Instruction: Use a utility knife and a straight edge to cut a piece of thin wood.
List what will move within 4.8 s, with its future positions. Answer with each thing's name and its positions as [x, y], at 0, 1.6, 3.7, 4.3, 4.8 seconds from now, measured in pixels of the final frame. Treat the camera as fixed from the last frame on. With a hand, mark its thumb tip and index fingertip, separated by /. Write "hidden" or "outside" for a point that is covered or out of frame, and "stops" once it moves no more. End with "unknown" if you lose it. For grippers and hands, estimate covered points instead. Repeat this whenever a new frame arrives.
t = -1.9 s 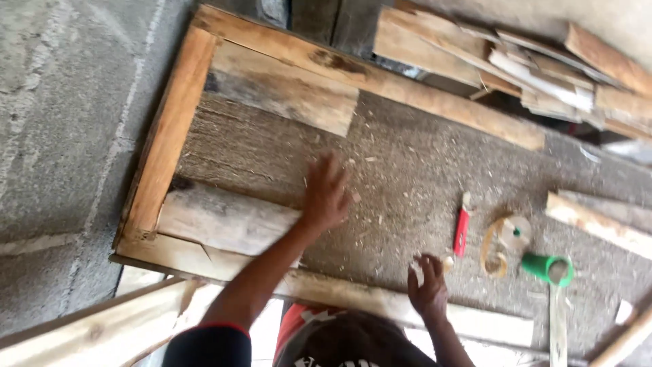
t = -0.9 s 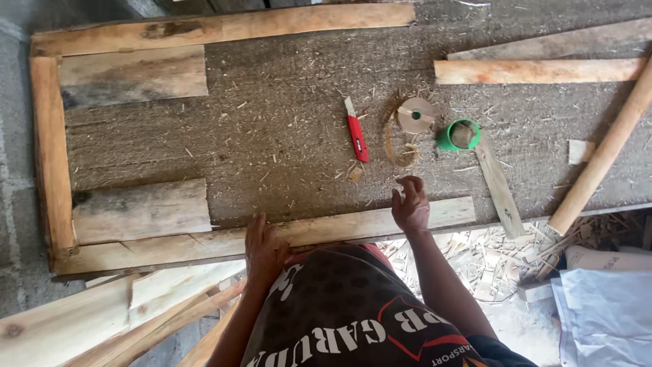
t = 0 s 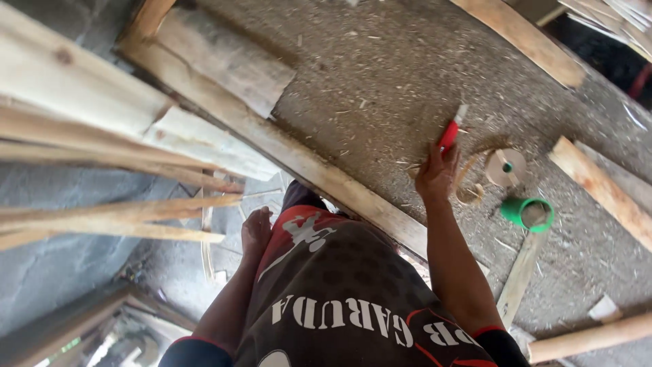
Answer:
red utility knife: [450, 133] [435, 151] [383, 147] [392, 145] [391, 124]
long pale wood veneer sheet: hidden hidden [356, 56] [362, 73] [359, 73]
left hand: [266, 208]/[271, 214] [194, 173]/[196, 177] unknown
right hand: [426, 159]/[432, 140] [432, 173]/[429, 168] [364, 150]/[368, 163] [376, 154]/[378, 160] [376, 137]/[377, 139]

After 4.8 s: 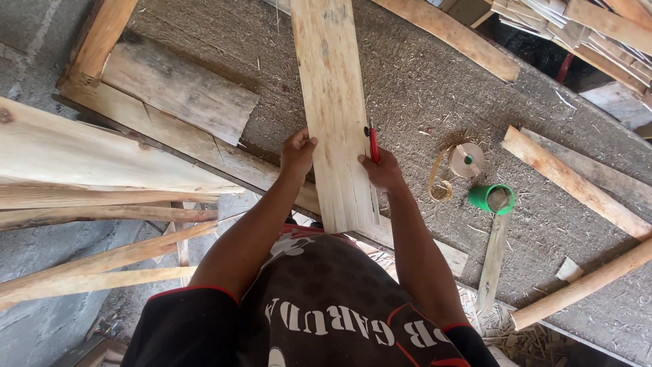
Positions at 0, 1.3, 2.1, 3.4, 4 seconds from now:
red utility knife: [373, 144] [390, 159] [444, 169] [456, 156] [454, 142]
long pale wood veneer sheet: [334, 100] [286, 82] [305, 54] [266, 63] [294, 85]
left hand: [316, 139]/[317, 130] [244, 90]/[248, 80] [217, 42]/[193, 68] outside [148, 19]/[111, 6]
right hand: [360, 156]/[361, 158] [375, 165]/[370, 160] [420, 166]/[430, 152] [435, 150]/[439, 149] [435, 140]/[439, 138]

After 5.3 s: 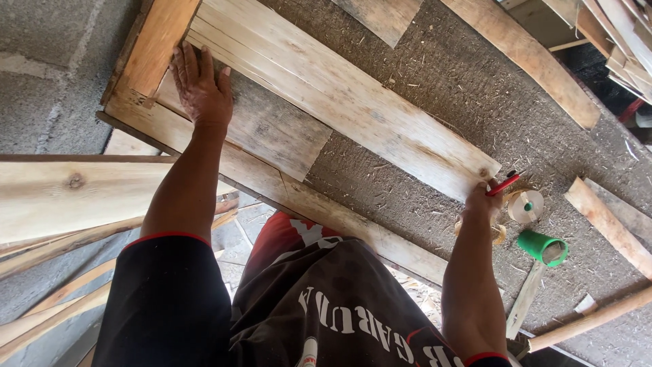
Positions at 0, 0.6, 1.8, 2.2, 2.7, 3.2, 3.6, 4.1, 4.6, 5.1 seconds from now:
red utility knife: [503, 185] [495, 189] [496, 187] [493, 185] [491, 183] [494, 184] [490, 182] [493, 187] stops

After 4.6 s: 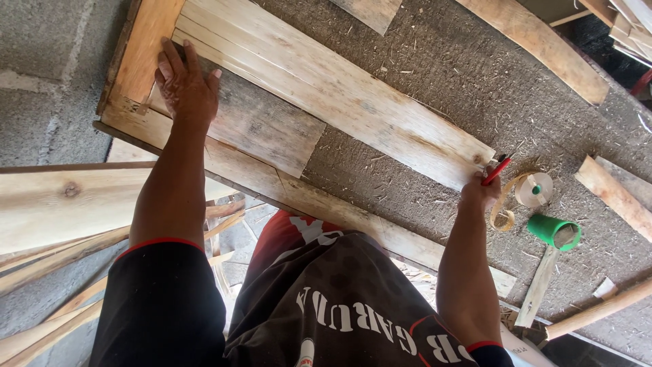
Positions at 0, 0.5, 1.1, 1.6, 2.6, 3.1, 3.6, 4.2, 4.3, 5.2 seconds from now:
red utility knife: [496, 170] [500, 172] [422, 140] [421, 139] [430, 141] [387, 190] [405, 203] [414, 209] [421, 204] [547, 284]
narrow wooden straight edge: [537, 286] [537, 286] [537, 286] [537, 286] [537, 286] [537, 286] [537, 286] [537, 286] [537, 286] [550, 272]
left hand: [219, 71]/[183, 40] [218, 70]/[183, 39] [223, 69]/[195, 39] [277, 71]/[261, 39] [366, 112]/[374, 83] [372, 113]/[378, 85] [373, 114]/[377, 84] [369, 116]/[374, 87] [371, 117]/[375, 87] [383, 118]/[384, 90]
right hand: [479, 175]/[489, 169] [483, 173]/[492, 169] [412, 149]/[415, 137] [413, 146]/[423, 131] [417, 147]/[427, 135] [385, 196]/[388, 189] [399, 215]/[398, 209] [409, 219]/[420, 201] [415, 215]/[427, 199] [537, 285]/[539, 286]

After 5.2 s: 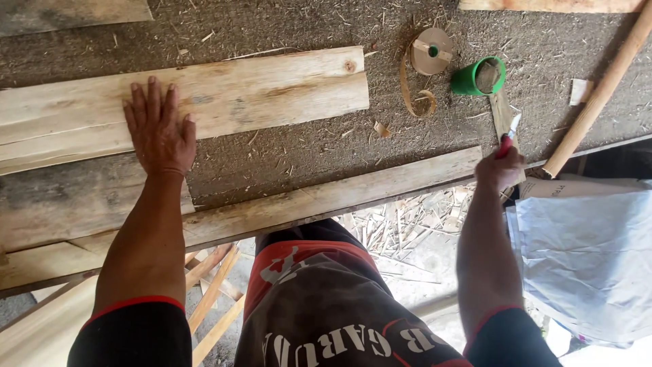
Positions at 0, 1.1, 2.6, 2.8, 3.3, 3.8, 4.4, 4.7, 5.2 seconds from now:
red utility knife: [506, 142] hidden [219, 122] stops
narrow wooden straight edge: [504, 127] [538, 162] [146, 103] stops
left hand: [191, 111]/[172, 81] [190, 103]/[168, 72] [175, 107]/[159, 75] [187, 116]/[161, 76] [184, 112]/[158, 72] stops
right hand: [498, 150]/[500, 149] [551, 149]/[548, 152] [204, 134]/[215, 134] [203, 131]/[213, 132] [206, 133]/[216, 131] [205, 132]/[214, 128] [203, 132]/[211, 129] [200, 131]/[211, 129] [203, 135]/[215, 131]

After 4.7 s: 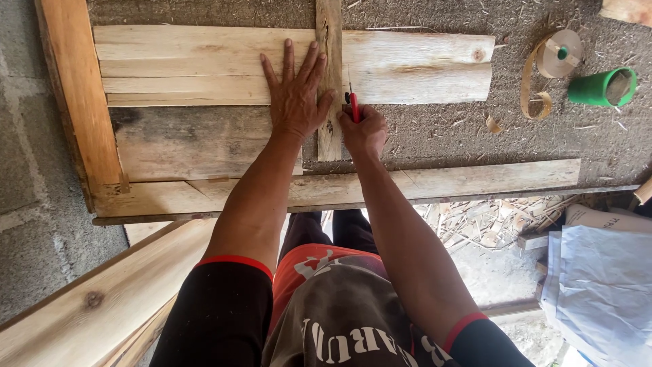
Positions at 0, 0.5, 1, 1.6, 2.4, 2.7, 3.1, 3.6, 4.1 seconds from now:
red utility knife: [354, 105] [355, 108] [352, 108] [353, 110] [354, 71] [348, 66] [346, 64] [346, 78] [346, 102]
left hand: [335, 90]/[322, 52] [336, 91]/[321, 51] [332, 88]/[322, 56] [324, 108]/[333, 55] [331, 126]/[336, 52] [328, 122]/[336, 50] [330, 122]/[334, 49] [329, 121]/[332, 45] [324, 117]/[332, 44]
right hand: [340, 114]/[348, 113] [340, 118]/[349, 116] [339, 119]/[351, 115] [341, 120]/[353, 117] [360, 86]/[361, 63] [357, 84]/[354, 56] [355, 77]/[348, 59] [356, 88]/[345, 72] [354, 112]/[348, 94]

